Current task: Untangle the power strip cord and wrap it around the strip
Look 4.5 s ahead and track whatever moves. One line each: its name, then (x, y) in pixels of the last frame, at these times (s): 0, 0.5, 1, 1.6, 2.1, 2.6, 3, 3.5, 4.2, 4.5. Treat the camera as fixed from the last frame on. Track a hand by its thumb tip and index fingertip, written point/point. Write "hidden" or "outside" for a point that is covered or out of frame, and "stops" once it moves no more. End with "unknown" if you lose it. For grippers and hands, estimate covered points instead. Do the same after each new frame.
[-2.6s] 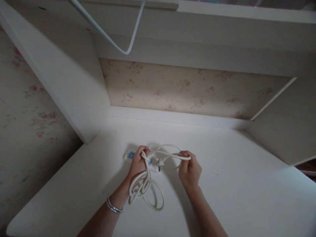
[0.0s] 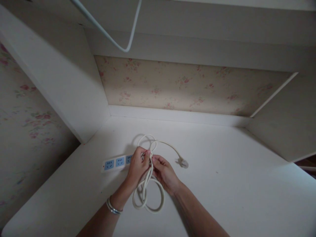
left hand: (149, 152)/(148, 153) (147, 150)/(146, 153) (149, 150)/(147, 152) (153, 152)/(151, 152) (152, 151)/(150, 151) (146, 146)/(143, 146) (150, 149)/(147, 148) (147, 146)/(144, 147) stops
right hand: (153, 159)/(151, 159) (150, 161)/(150, 161) (152, 159)/(150, 161) (151, 161)/(148, 157) (154, 160)/(150, 152) (154, 163)/(152, 152) (152, 162)/(152, 165) (156, 164)/(155, 170) (161, 165)/(158, 176) (163, 168)/(154, 171)

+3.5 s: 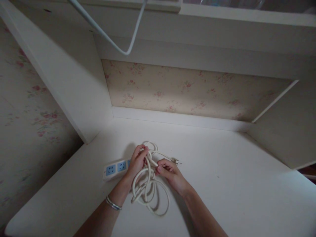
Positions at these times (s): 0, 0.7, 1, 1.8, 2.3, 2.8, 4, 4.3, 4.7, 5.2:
left hand: (150, 148)/(147, 148) (150, 149)/(145, 149) (149, 149)/(146, 150) (152, 151)/(151, 153) (152, 152)/(152, 156) (151, 151)/(151, 156) (152, 152)/(151, 150) (154, 152)/(154, 151) (155, 154)/(157, 159) (155, 152)/(155, 157)
right hand: (158, 166)/(157, 171) (163, 167)/(160, 178) (165, 170)/(156, 173) (183, 160)/(177, 155) (185, 153)/(177, 155) (192, 157)/(189, 166) (185, 148)/(181, 151) (187, 148)/(183, 153) (183, 147)/(180, 148) (171, 157)/(169, 151)

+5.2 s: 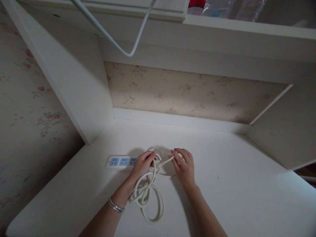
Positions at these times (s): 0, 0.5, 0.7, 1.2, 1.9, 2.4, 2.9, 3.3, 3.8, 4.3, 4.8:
white power strip with cord: (154, 169) (155, 170) (156, 171) (155, 173) (155, 173) (169, 157) (176, 158) (173, 159) (158, 160) (159, 158) (159, 160)
left hand: (157, 153)/(157, 158) (157, 154)/(158, 159) (160, 156)/(161, 160) (157, 157)/(160, 157) (154, 154)/(157, 155) (152, 154)/(155, 152) (142, 153)/(143, 150) (151, 153)/(152, 152) (155, 152)/(163, 156) (153, 152)/(159, 149) (156, 156)/(160, 152)
right hand: (172, 157)/(171, 151) (172, 158)/(169, 155) (171, 154)/(168, 153) (180, 149)/(176, 150) (197, 148)/(191, 148) (227, 138)/(222, 138) (212, 148)/(214, 149) (182, 156)/(181, 151) (165, 165)/(159, 165) (170, 166)/(164, 163) (169, 166)/(169, 157)

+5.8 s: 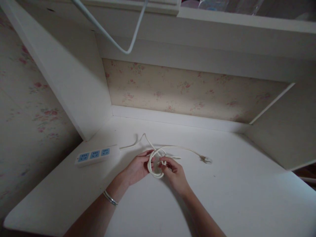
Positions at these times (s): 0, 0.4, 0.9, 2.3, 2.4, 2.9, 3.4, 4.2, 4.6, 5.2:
left hand: (154, 158)/(156, 153) (156, 161)/(159, 158) (152, 150)/(157, 153) (151, 153)/(149, 156) (152, 154)/(150, 157) (155, 156)/(156, 160) (157, 158)/(156, 164) (156, 155)/(156, 157) (155, 155)/(156, 157) (153, 151)/(156, 158)
right hand: (161, 165)/(159, 161) (165, 162)/(163, 157) (167, 158)/(167, 151) (189, 150)/(191, 149) (191, 151)/(193, 150) (192, 149)/(194, 149) (167, 157)/(166, 157) (174, 153)/(171, 153) (172, 154)/(173, 150) (170, 155)/(169, 156)

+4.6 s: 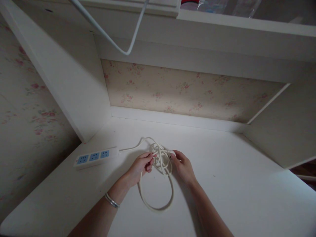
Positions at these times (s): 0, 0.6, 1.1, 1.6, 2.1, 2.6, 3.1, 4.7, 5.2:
white power strip with cord: (159, 159) (159, 159) (156, 157) (155, 154) (160, 157) (160, 155) (160, 154) (157, 155) (157, 155)
left hand: (155, 156)/(156, 158) (153, 152)/(157, 159) (151, 150)/(152, 157) (144, 146)/(150, 150) (146, 147)/(156, 146) (151, 153)/(155, 145) (160, 161)/(159, 153) (151, 160)/(156, 153) (155, 161)/(150, 149)
right hand: (172, 154)/(173, 151) (170, 156)/(170, 157) (167, 160)/(169, 151) (160, 180)/(159, 173) (152, 182)/(150, 180) (189, 158)/(184, 156) (185, 163)/(181, 161) (197, 149)/(200, 150) unknown

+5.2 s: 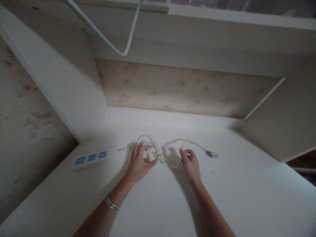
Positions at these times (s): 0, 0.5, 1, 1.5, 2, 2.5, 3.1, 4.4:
white power strip with cord: (155, 153) (153, 153) (160, 160) (161, 167) (160, 168) (159, 163) (157, 156) (156, 158)

